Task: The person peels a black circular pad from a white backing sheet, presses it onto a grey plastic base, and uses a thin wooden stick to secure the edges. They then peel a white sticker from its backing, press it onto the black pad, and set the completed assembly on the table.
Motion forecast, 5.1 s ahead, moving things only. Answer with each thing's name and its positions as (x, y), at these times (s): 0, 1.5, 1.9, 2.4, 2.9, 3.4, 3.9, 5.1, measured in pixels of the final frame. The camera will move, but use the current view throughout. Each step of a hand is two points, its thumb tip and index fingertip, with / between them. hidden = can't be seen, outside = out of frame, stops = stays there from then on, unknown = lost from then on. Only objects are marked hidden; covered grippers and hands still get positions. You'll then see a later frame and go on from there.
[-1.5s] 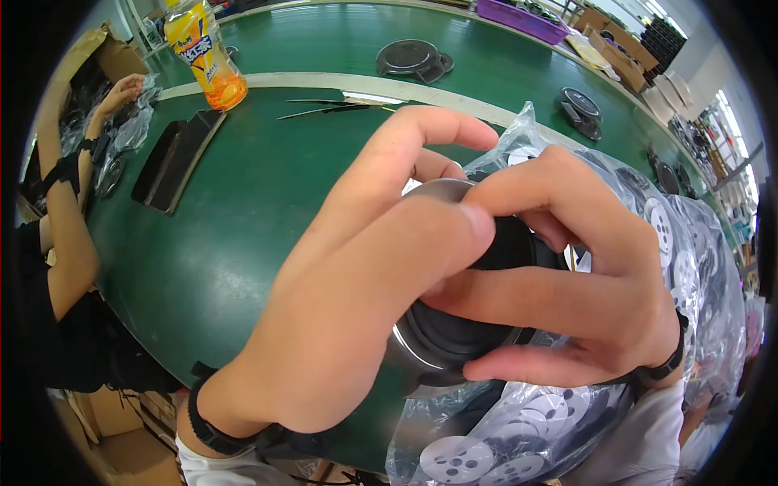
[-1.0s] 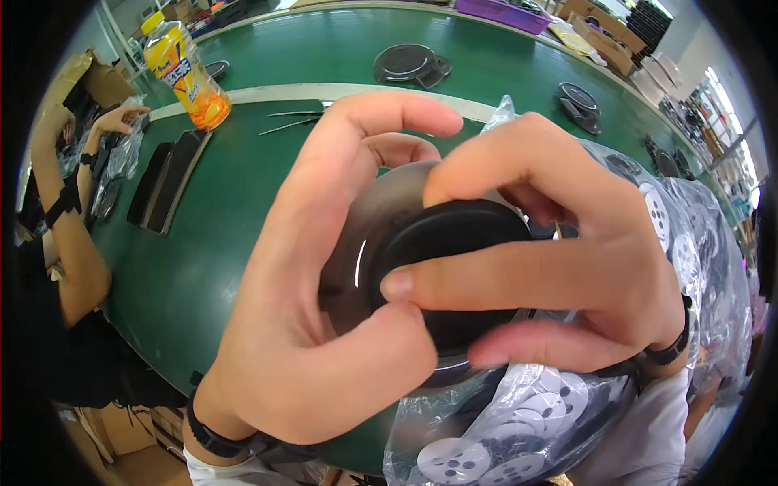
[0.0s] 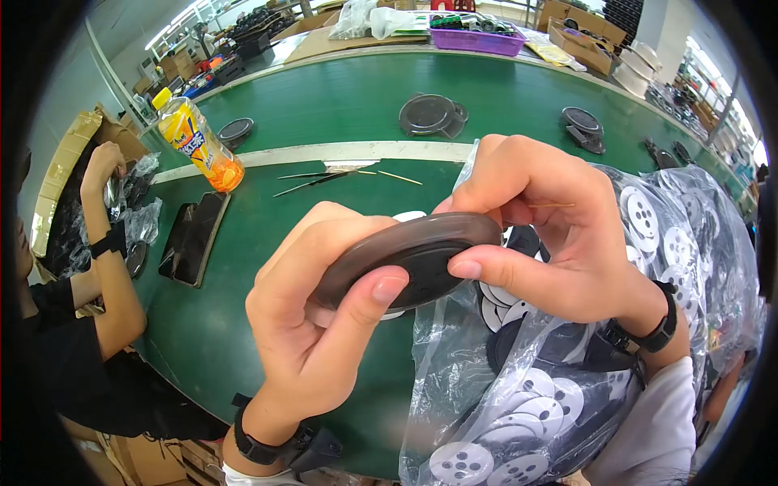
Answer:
grey plastic base with black pad: (407, 260) (405, 245) (399, 240) (416, 236) (405, 258) (454, 359) (440, 366) (459, 394)
thin wooden stick: (550, 205) hidden hidden (531, 204) hidden hidden hidden hidden
left hand: (404, 279)/(396, 228) (419, 275)/(398, 224) (416, 259)/(395, 204) (412, 271)/(388, 215) (395, 262)/(364, 206) (393, 403)/(382, 409) (404, 441)/(355, 423) (399, 446)/(390, 462)
right hand: (466, 269)/(461, 219) (453, 270)/(469, 233) (449, 233)/(442, 211) (459, 241)/(474, 211) (469, 231)/(475, 198) (519, 320)/(525, 345) (508, 331)/(514, 359) (531, 384)/(567, 396)

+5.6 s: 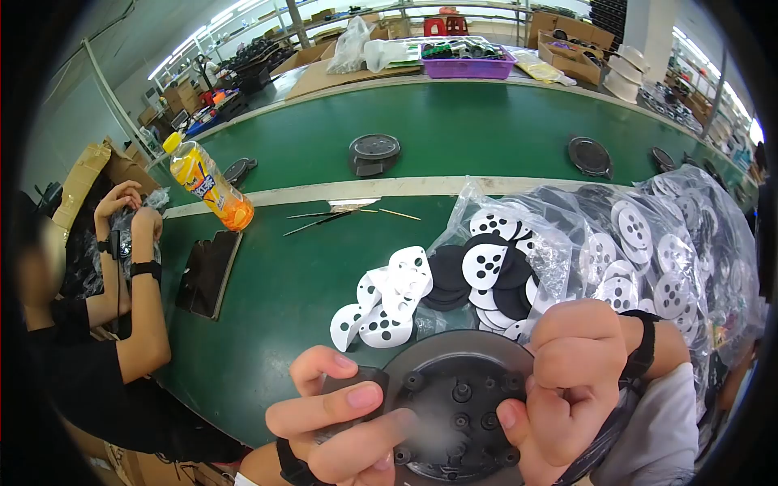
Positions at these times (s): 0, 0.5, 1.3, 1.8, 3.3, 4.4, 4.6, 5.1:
grey plastic base with black pad: (459, 411) (381, 308) (522, 124) stops
grey round plastic base: (374, 148) (374, 148) (374, 148) (412, 144) (282, 328) stops
grey round plastic base: (372, 160) (372, 160) (372, 160) (408, 159) (284, 363) stops
grey round plastic base: (239, 170) (239, 170) (239, 170) (239, 170) (275, 168) (234, 318) (241, 317) (242, 298)
left hand: (398, 458)/(408, 475) (383, 323)/(324, 287) (349, 265)/(352, 258) (302, 261)/(300, 258) (433, 455)/(430, 422) (449, 429)/(440, 415) (456, 426)/(441, 414) (270, 270)/(251, 263)
right hand: (529, 396)/(582, 391) (441, 334)/(467, 311) (501, 169)/(499, 162) (422, 173)/(440, 143) (293, 182)/(307, 152) (296, 301)/(248, 297) (302, 275)/(272, 261) (445, 264)/(436, 253)

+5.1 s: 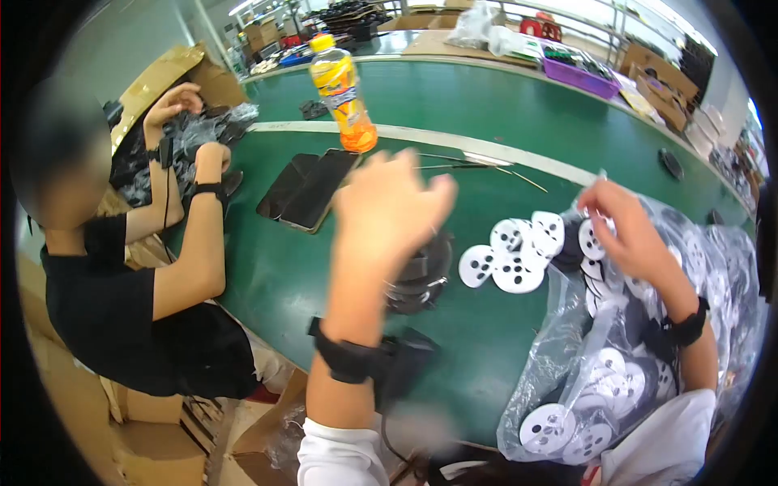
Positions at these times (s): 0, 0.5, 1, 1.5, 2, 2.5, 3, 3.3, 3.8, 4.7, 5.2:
grey round plastic base: (390, 208) (403, 186) (508, 191) (465, 163) (226, 315) (183, 423) (212, 433) (578, 316) (564, 191) (562, 187) (566, 183)
bunch of white backing sheets: (513, 254) (513, 254) (513, 254) (506, 257) (463, 330) (289, 457) outside hidden hidden hidden hidden
white round backing sheet with holes: (592, 238) (589, 242) (582, 239) (515, 249) hidden hidden hidden hidden hidden hidden hidden
left hand: (439, 186)/(406, 177) (400, 168)/(405, 149) (494, 160)/(493, 141) (448, 128)/(447, 107) (127, 322)/(118, 260) (149, 430)/(133, 402) (157, 415)/(151, 358) (527, 224)/(528, 175) (538, 164)/(527, 146) (538, 178)/(540, 153) (536, 177)/(551, 166)
right hand: (590, 225)/(586, 214) (596, 263)/(592, 242) (598, 240)/(600, 229) (530, 293)/(512, 232) (498, 354)/(466, 319) (339, 479)/(292, 459) (443, 342)/(444, 330) (606, 293)/(604, 287) (579, 265)/(581, 229) (570, 271)/(568, 245) (580, 265)/(577, 244)

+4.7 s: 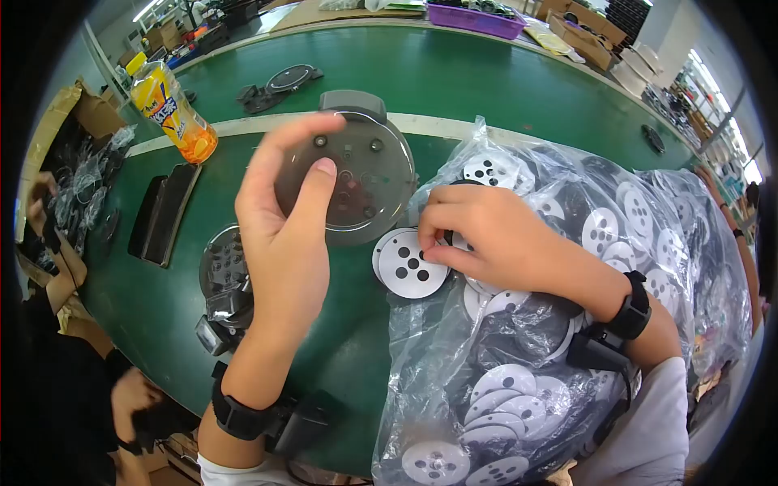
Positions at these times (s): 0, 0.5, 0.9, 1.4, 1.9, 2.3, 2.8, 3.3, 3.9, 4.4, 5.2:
grey round plastic base: (348, 174) (349, 169) (406, 208) (393, 201) (404, 207) (409, 212) (403, 213) (409, 220) (395, 229) (407, 255) (223, 151)
black circular pad: (413, 266) (423, 256) (434, 187) (401, 192) (419, 200) (429, 214) (432, 216) (441, 227) (421, 234) (416, 187) (206, 133)
white round backing sheet with holes: (413, 264) (423, 256) (430, 192) (396, 199) (407, 211) (418, 222) (421, 224) (429, 234) (413, 242) (407, 231) (355, 214)
thin wooden stick: hidden hidden (557, 153) (541, 167) (523, 181) (511, 178) (519, 182) (528, 188) hidden hidden (327, 143)
left hand: (327, 163)/(328, 122) (318, 164)/(342, 140) (427, 226)/(415, 190) (385, 216)/(381, 181) (403, 231)/(390, 188) (413, 247)/(395, 206) (416, 243)/(400, 209) (427, 248)/(411, 219) (420, 251)/(407, 237) (396, 232)/(401, 204) (162, 142)/(192, 124)
right hand: (436, 270)/(429, 235) (442, 267)/(439, 234) (482, 218)/(480, 155) (546, 193)/(521, 162) (545, 176)/(517, 156) (531, 175)/(531, 165) (532, 174)/(520, 158) (492, 210)/(521, 157) (464, 220)/(504, 183) (472, 263)/(465, 236) (378, 184)/(368, 177)

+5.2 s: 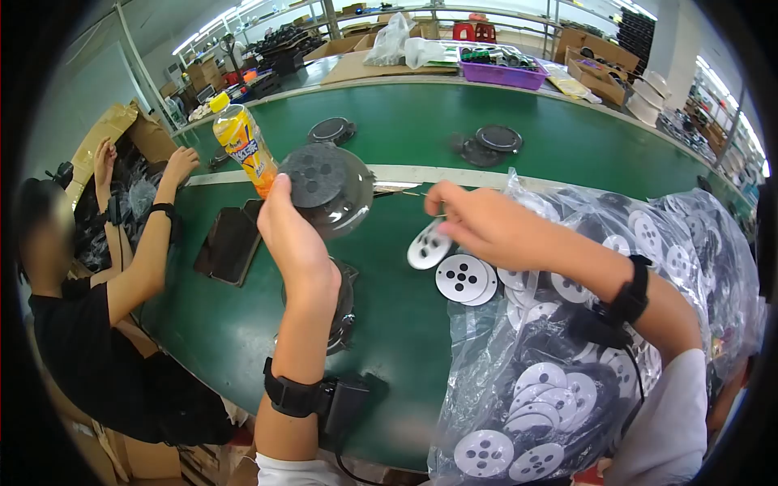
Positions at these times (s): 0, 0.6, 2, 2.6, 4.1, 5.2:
grey round plastic base: (328, 192) (439, 222) (375, 155) (398, 179) (434, 189) (453, 179)
black circular pad: (314, 176) (443, 199) (455, 168) (464, 155) (476, 175) (469, 175)
white round backing sheet with holes: (429, 245) hidden (415, 256) stops
thin wooden stick: (411, 193) (521, 158) hidden hidden hidden (537, 217)
left hand: (276, 177)/(300, 168) (416, 191)/(433, 199) (361, 193)/(339, 158) (366, 183)/(395, 149) (456, 220)/(429, 166) (471, 235)/(436, 165)
right hand: (447, 223)/(440, 218) (487, 169)/(459, 177) (503, 148)/(438, 144) (504, 148)/(449, 136) (508, 158)/(461, 149) (487, 218)/(464, 154)

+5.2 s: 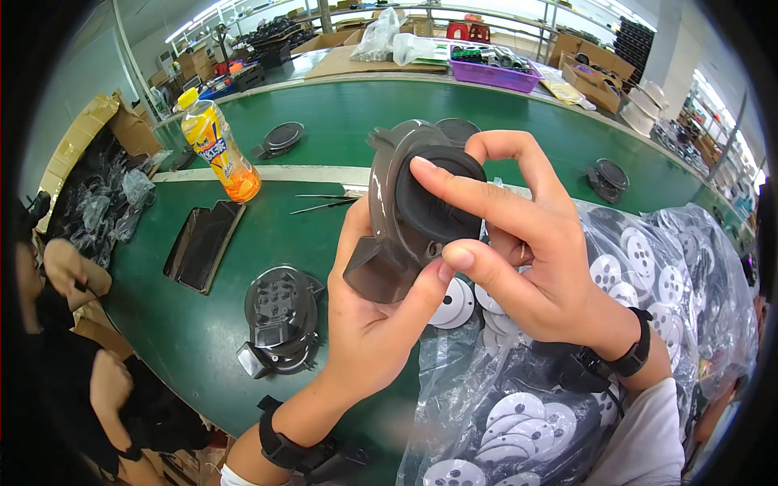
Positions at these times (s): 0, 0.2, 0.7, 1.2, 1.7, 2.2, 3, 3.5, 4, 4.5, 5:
grey round plastic base: (281, 304) (281, 304) (281, 304) (281, 304) (281, 304) (281, 304) (281, 304) (302, 292) (389, 264) (359, 334) (399, 373)
grey round plastic base: (419, 200) (424, 201) (430, 198) (418, 213) (454, 232) (468, 245) (473, 127) stops
black circular pad: (440, 197) (443, 200) (448, 200) (431, 217) (464, 241) (470, 251) (473, 125) stops
black pad with white backing: (447, 303) (447, 303) (447, 303) (447, 303) (447, 303) (447, 303) (447, 303) (447, 303) (440, 302) (493, 211) (463, 257)
thin wooden stick: (523, 253) (524, 251) (526, 247) (514, 244) (537, 187) (536, 187) hidden hidden hidden hidden hidden
left hand: (441, 267)/(403, 180) (441, 266)/(399, 179) (409, 256)/(404, 178) (395, 225)/(386, 174) (433, 259)/(407, 200) (457, 269)/(423, 200) (331, 231)/(328, 204) (312, 295)/(288, 253) (361, 214)/(344, 221) (324, 217)/(358, 283) (410, 269)/(434, 254)
right hand: (461, 250)/(435, 170) (458, 259)/(435, 170) (461, 256)/(437, 167) (481, 231)/(430, 183) (486, 190)/(479, 175) (469, 212)/(485, 199) (492, 179)/(496, 166) (489, 260)/(476, 238) (453, 308)/(442, 272) (479, 225)/(465, 214) (522, 218)/(484, 220)

